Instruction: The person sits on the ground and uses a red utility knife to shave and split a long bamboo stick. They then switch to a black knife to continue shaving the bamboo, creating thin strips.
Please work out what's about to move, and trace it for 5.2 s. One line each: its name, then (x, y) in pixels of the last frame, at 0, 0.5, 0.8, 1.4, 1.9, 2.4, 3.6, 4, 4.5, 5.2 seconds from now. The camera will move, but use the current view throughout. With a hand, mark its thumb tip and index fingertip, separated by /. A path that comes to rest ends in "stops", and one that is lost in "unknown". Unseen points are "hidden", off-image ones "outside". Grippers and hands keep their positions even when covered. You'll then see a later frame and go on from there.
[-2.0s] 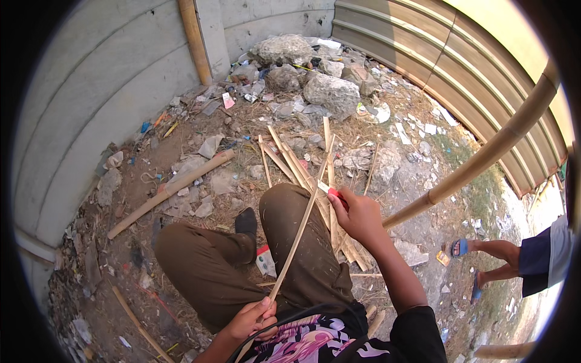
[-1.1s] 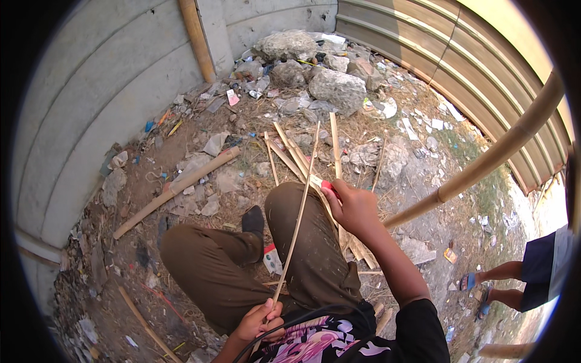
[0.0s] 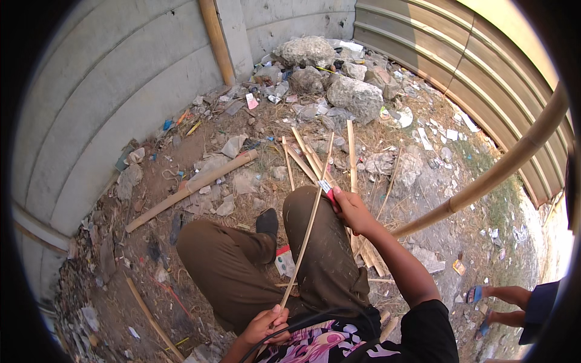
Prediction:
long thin bamboo strip: (307, 236) (312, 233) (305, 226) (311, 229) (312, 229) (311, 228) (327, 227) (328, 230) stops
red utility knife: (334, 195) (343, 193) (331, 181) (336, 192) (349, 168) (334, 183) (320, 278) (344, 247) (338, 255) (354, 232)
left hand: (277, 305)/(277, 325) (276, 302)/(277, 322) (275, 298)/(276, 318) (277, 304)/(279, 324) (278, 306)/(281, 325) (280, 306)/(283, 325) (293, 289)/(295, 309) (292, 294)/(296, 314) stops
right hand: (335, 188)/(334, 210) (338, 198)/(344, 191) (333, 179)/(340, 175) (335, 198)/(343, 194) (345, 175)/(356, 178) (334, 188)/(346, 187) (320, 285)/(335, 282) (339, 256)/(354, 257) (333, 267)/(348, 267) (344, 248)/(357, 250)

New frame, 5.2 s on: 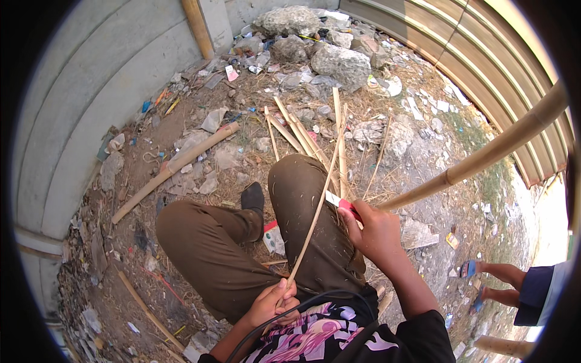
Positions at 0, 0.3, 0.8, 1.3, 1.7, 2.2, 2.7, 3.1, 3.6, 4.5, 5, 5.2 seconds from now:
long thin bamboo strip: (319, 209) (318, 205) (318, 205) (318, 208) (316, 209) (315, 209) (317, 202) (321, 206) (320, 203) (322, 211) (313, 205) (307, 200)
red utility knife: (347, 207) (316, 263) (324, 233) (359, 173) (341, 189) (337, 179) (345, 138) (370, 135) (371, 137) (359, 147) (357, 137) (354, 134)
right hand: (336, 225)/(351, 227) (315, 269)/(332, 266) (324, 235)/(339, 235) (354, 177)/(364, 184) (339, 193)/(351, 195) (333, 186)/(344, 185) (343, 139)/(350, 147) (373, 125)/(362, 149) (378, 119)/(363, 141) (353, 133)/(365, 155) (359, 126)/(366, 154) (357, 124)/(356, 148)

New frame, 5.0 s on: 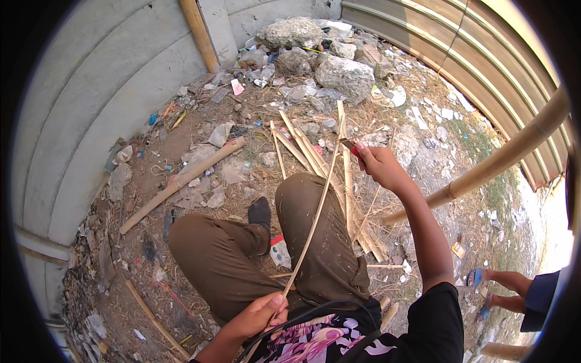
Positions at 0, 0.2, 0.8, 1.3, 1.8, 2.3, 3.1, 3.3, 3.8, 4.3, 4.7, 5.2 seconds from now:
long thin bamboo strip: (315, 222) (309, 218) (315, 219) (315, 220) (312, 216) (309, 217) (306, 212) (314, 212) (324, 216) (319, 216) (323, 219) (326, 218)
red utility knife: (358, 153) (355, 150) (353, 149) (349, 150) (349, 182) (343, 182) (345, 168) (328, 231) (327, 249) (332, 217) (360, 150) (340, 240)
left hand: (281, 297)/(283, 313) (279, 295)/(282, 309) (281, 298)/(281, 313) (280, 297)/(281, 313) (280, 296)/(283, 311) (278, 294)/(282, 310) (278, 291)/(282, 309) (288, 283)/(292, 302) (293, 283)/(296, 301) (292, 279)/(296, 300) (294, 287)/(298, 306) (294, 286)/(299, 306)
right hand: (360, 143)/(367, 169) (358, 140)/(357, 164) (356, 139)/(353, 162) (352, 142)/(350, 157) (342, 158)/(356, 188) (338, 184)/(349, 182) (347, 172)/(356, 182) (325, 239)/(338, 234) (327, 246)/(343, 244) (329, 222)/(342, 220) (357, 153)/(366, 160) (338, 242)/(345, 233)

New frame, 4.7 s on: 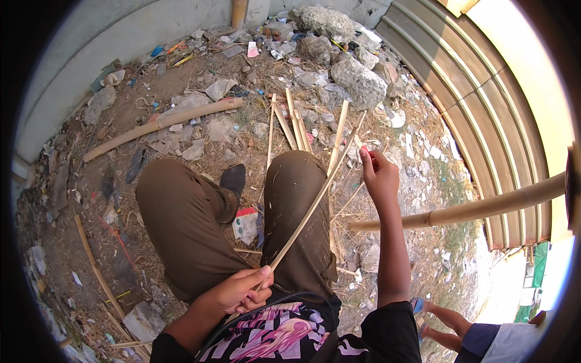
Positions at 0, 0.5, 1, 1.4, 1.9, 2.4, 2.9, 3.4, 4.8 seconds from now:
long thin bamboo strip: (315, 204) (317, 204) (313, 202) (314, 201) (314, 203) (348, 180) (359, 192) (354, 202) (320, 208)
red utility knife: (366, 152) (323, 230) (347, 181) (336, 191) (332, 197) (315, 258) (353, 226) (341, 245) (367, 151)
left hand: (267, 266)/(266, 286) (267, 264)/(267, 287) (263, 263)/(259, 288) (263, 265)/(260, 289) (265, 265)/(261, 288) (286, 250)/(281, 277) (287, 272)/(279, 296) (282, 281)/(274, 303) (266, 271)/(261, 293)
right hand: (363, 154)/(367, 164) (322, 231)/(330, 225) (337, 185)/(345, 187) (331, 193)/(340, 194) (328, 202)/(336, 199) (311, 268)/(321, 258) (347, 242)/(359, 240) (345, 248)/(357, 246) (370, 151)/(367, 164)

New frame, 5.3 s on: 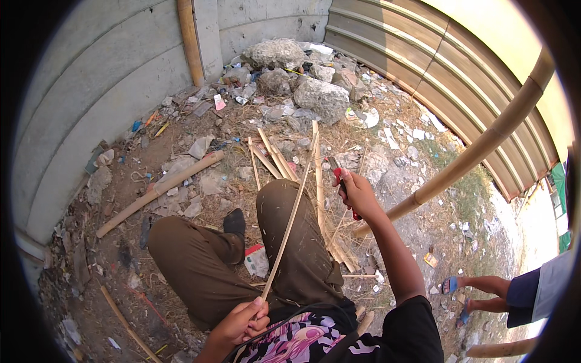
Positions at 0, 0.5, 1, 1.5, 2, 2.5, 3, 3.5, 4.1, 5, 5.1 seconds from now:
long thin bamboo strip: (289, 227) (283, 237) (280, 233) (304, 202) (310, 211) (309, 215) (305, 212) (300, 214) stops
red utility knife: (344, 186) (312, 174) (316, 190) (295, 274) (298, 272) (296, 285) (298, 270) (292, 275) (321, 208) (339, 162) (337, 162)
left hand: (258, 297)/(259, 317) (254, 305)/(255, 326) (253, 301)/(256, 319) (276, 288)/(274, 295) (284, 293)/(279, 298) (285, 294)/(280, 298) (280, 296)/(277, 295) (277, 292)/(273, 290) (280, 295)/(275, 294) (278, 294)/(273, 298) (277, 295)/(272, 299)
right hand: (341, 172)/(334, 189) (314, 169)/(316, 185) (312, 193)/(319, 207) (293, 283)/(303, 272) (306, 269)/(317, 263) (302, 291)/(308, 280) (306, 267)/(317, 262) (295, 283)/(309, 276) (318, 223)/(330, 222) (337, 166)/(348, 170) (336, 167)/(347, 171)

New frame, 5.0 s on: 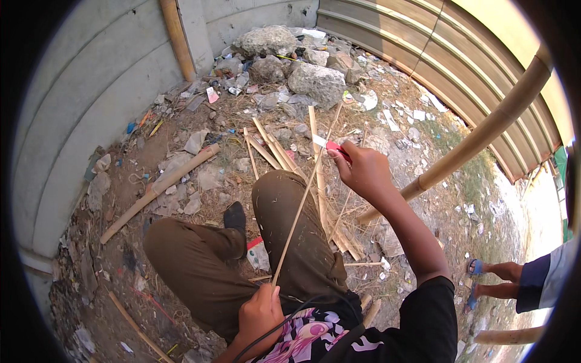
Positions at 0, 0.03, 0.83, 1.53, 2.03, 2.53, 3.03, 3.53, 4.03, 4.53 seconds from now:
long thin bamboo strip: (300, 209) (299, 208) (297, 212) (274, 216) (279, 234) (280, 234) (280, 232) (287, 206) (295, 203) (300, 208)
red utility knife: (336, 149) (334, 148) (342, 140) (369, 148) (330, 167) (325, 194) (325, 172) (299, 244) (298, 248) (305, 243)
left hand: (279, 292)/(274, 296) (279, 293)/(274, 297) (273, 294)/(271, 298) (257, 299)/(254, 302) (250, 316)/(244, 319) (254, 317)/(247, 320) (255, 310)/(253, 315) (270, 283)/(276, 294) (278, 291)/(278, 299) (277, 298)/(276, 308)
right hand: (334, 153)/(347, 157) (333, 154)/(345, 158) (339, 145)/(351, 150) (370, 133)/(357, 154) (335, 162)/(335, 181) (319, 180)/(331, 207) (322, 177)/(328, 184) (295, 259)/(306, 254) (297, 255)/(314, 250) (309, 241)/(323, 239)

